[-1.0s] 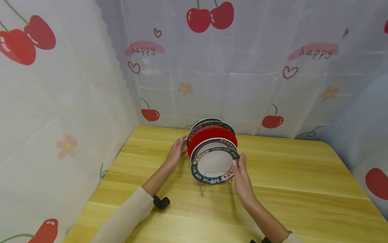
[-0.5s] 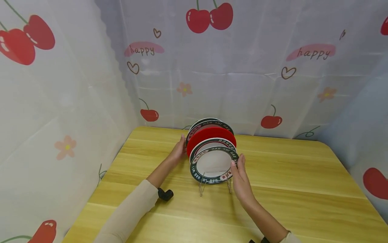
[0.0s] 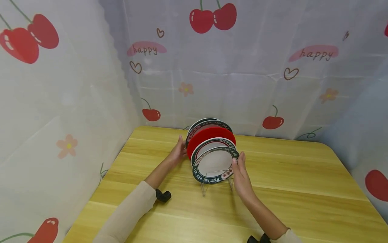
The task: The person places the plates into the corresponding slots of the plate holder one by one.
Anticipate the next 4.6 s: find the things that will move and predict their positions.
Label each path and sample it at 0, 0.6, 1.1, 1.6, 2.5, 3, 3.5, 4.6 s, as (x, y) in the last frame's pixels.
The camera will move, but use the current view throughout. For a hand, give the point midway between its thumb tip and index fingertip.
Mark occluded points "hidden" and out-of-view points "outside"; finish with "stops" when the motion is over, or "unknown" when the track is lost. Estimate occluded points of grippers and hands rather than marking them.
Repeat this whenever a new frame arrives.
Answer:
wire plate holder with plates: (213, 155) (211, 154) (212, 154) (216, 154) (215, 153) (218, 149) (220, 143) (221, 142)
left hand: (189, 138) (183, 140) (185, 141) (189, 139) (197, 174) (197, 165) (198, 157) (208, 170)

